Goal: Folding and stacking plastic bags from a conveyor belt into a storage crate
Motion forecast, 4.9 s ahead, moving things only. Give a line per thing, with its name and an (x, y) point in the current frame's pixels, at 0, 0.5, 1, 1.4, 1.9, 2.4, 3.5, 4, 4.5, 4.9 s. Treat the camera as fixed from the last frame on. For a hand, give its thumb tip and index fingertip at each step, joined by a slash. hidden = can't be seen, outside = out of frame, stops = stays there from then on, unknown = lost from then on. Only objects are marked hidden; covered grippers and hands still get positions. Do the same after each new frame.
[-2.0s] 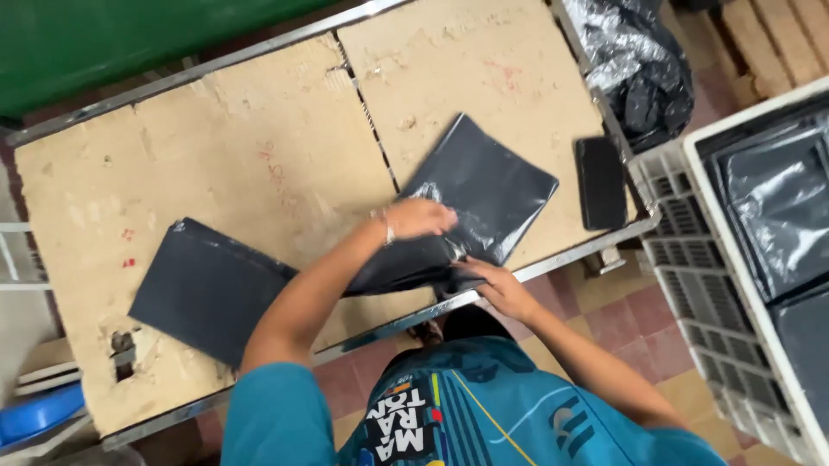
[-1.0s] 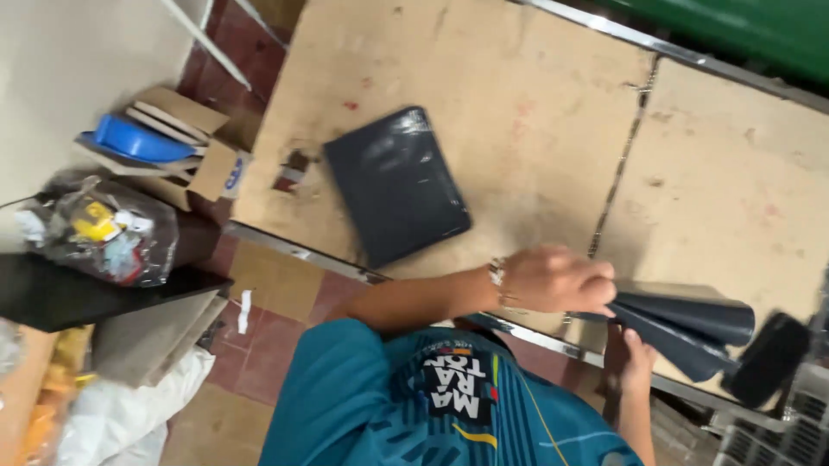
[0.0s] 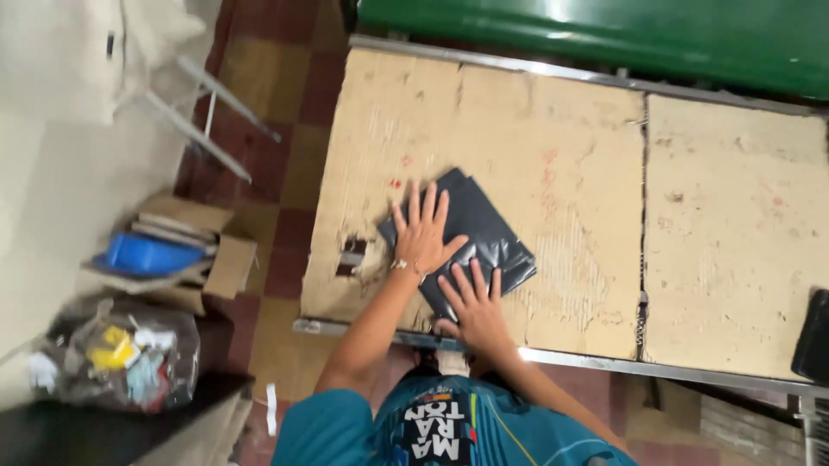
dark gray plastic bag bundle: (462, 243) (481, 266) outside outside outside outside outside outside hidden hidden
left hand: (466, 240)/(444, 193) (465, 206)/(444, 174) (710, 394)/(719, 401) outside outside outside outside (810, 343)/(802, 332) (534, 111)/(532, 121) (496, 23)/(500, 42)
right hand: (431, 324)/(437, 278) (474, 319)/(490, 282) (710, 444)/(738, 386) outside outside outside outside outside (763, 168)/(743, 163) (765, 59)/(704, 71)

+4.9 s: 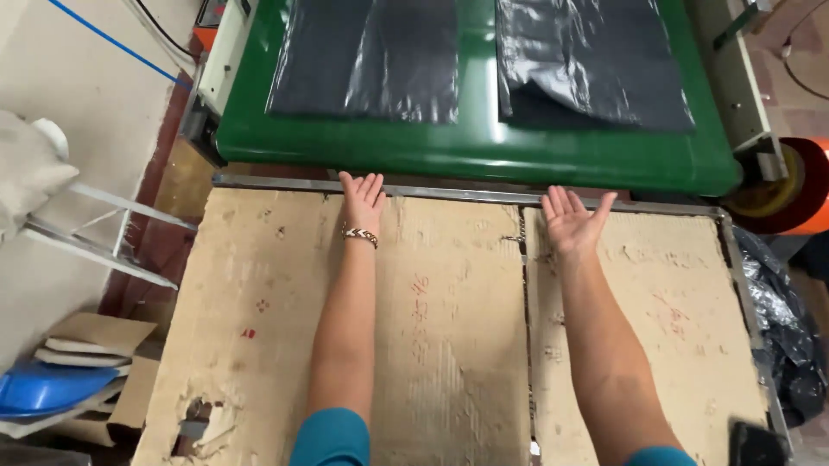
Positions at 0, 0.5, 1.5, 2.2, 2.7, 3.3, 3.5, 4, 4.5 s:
dark gray plastic bag bundle: (369, 54) (343, 168) outside (310, 337) (322, 327) (320, 325) (319, 325) (345, 309) (323, 383)
dark gray plastic bag bundle: (589, 62) (604, 193) (580, 327) stops
left hand: (338, 170)/(362, 177) (303, 288)/(316, 306) outside (213, 463)/(196, 465) (220, 444)/(210, 451) (225, 435)/(191, 437) (323, 383)/(315, 361) (308, 347)/(311, 335) (221, 301)/(256, 303)
right hand: (615, 191)/(572, 192) (597, 327)/(590, 329) outside (430, 366)/(439, 367) (441, 407)/(439, 405) (429, 427)/(455, 389) (341, 377)/(333, 341) (406, 234)/(420, 195) (402, 419)/(394, 412)

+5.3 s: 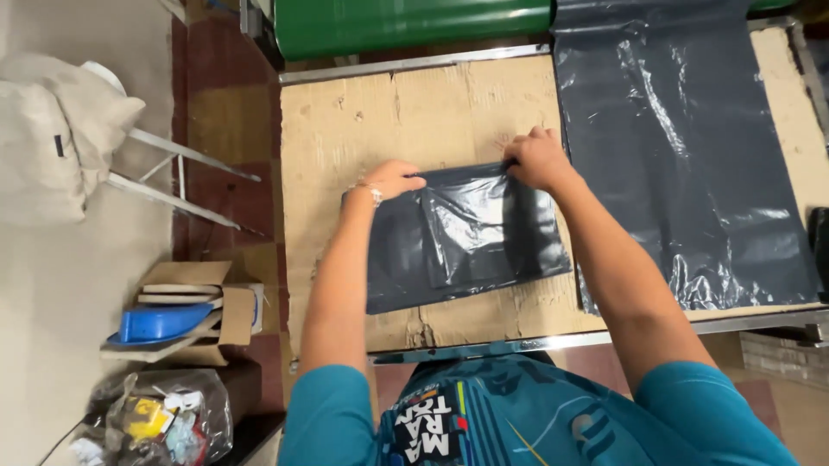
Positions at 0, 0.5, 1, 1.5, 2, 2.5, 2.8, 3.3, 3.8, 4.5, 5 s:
dark gray plastic bag bundle: (464, 236) (457, 236) (456, 247) (476, 252) (420, 259) stops
dark gray plastic bag bundle: (680, 155) (680, 155) (680, 155) (680, 155) (675, 179) (688, 179) (709, 186) (707, 147) (825, 337) (632, 171) (647, 163)
left hand: (427, 182)/(420, 172) (437, 253)/(416, 213) (423, 342)/(407, 343) (418, 242)/(410, 244) (544, 262)/(543, 239) (599, 267)/(632, 250) (598, 265)/(630, 247) (631, 255)/(648, 242) (735, 455)/(697, 450) (556, 132)/(532, 131) (679, 168)/(664, 156)
right hand: (509, 171)/(509, 164) (432, 230)/(434, 193) (433, 336)/(424, 299) (518, 284)/(509, 294) (744, 220)/(773, 203) (759, 208)/(786, 200) (820, 232)/(820, 198) outside outside (721, 102)/(731, 104) (710, 90)/(726, 84)

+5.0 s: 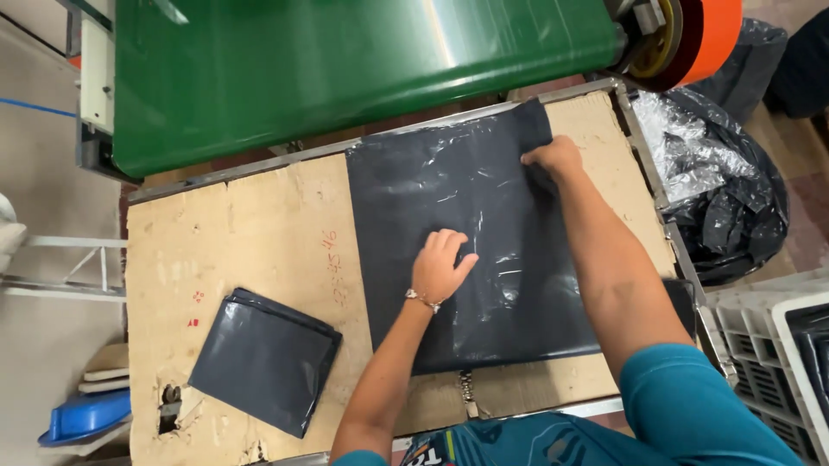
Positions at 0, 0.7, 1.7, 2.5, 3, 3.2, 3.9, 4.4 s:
dark gray plastic bag bundle: (473, 239) (469, 322) (496, 368) (538, 336) (331, 413) (217, 406) (200, 387) (262, 384)
left hand: (476, 255)/(465, 241) (330, 251)/(357, 253) (505, 417)/(493, 402) (504, 294)/(484, 280) (253, 454)/(217, 452) (176, 382)/(161, 382) (232, 379)/(190, 350) (248, 324)/(229, 308)
right hand: (523, 162)/(544, 151) (579, 353)/(568, 348) (481, 438)/(471, 417) (567, 389)/(556, 377) (414, 392)/(413, 374) (305, 402)/(307, 387) (230, 461)/(216, 423) (282, 444)/(285, 429)

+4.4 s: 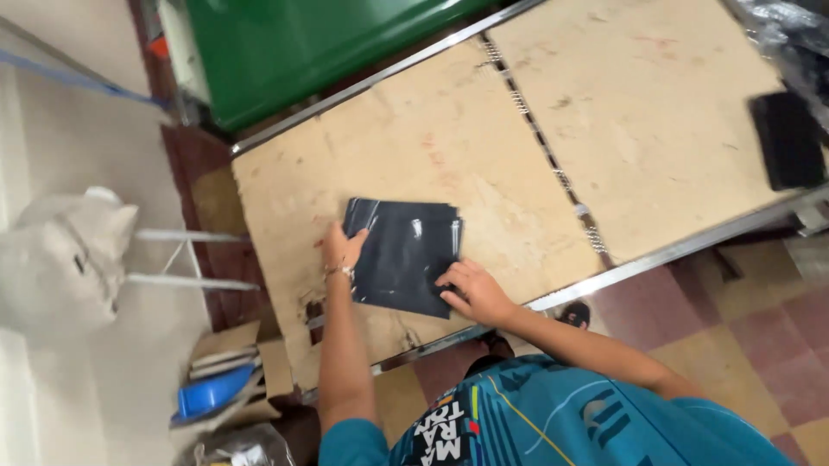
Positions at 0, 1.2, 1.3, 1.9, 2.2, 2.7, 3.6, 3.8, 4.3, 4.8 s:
dark gray plastic bag bundle: (404, 256) outside outside outside outside outside hidden hidden hidden hidden
left hand: (365, 229)/(342, 223) outside outside outside outside outside (556, 411)/(542, 408) (521, 385)/(511, 377) (415, 232)/(416, 234) (346, 113)/(360, 117)
right hand: (439, 295)/(437, 285) outside outside outside outside outside (591, 346)/(586, 324) (584, 315)/(583, 303) (571, 164)/(563, 162) (550, 30)/(537, 36)

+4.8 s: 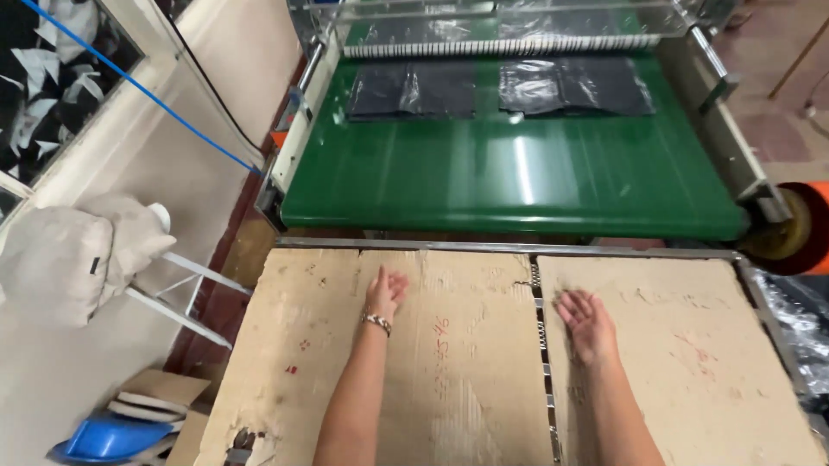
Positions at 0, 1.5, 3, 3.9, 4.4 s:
dark gray plastic bag bundle: (414, 71) outside (257, 428) outside outside
left hand: (382, 265)/(394, 272) outside (381, 417)/(362, 376) (267, 373)/(279, 380) (343, 437)/(333, 400)
right hand: (593, 293)/(579, 290) outside (417, 315)/(451, 295) outside (334, 446)/(332, 414)

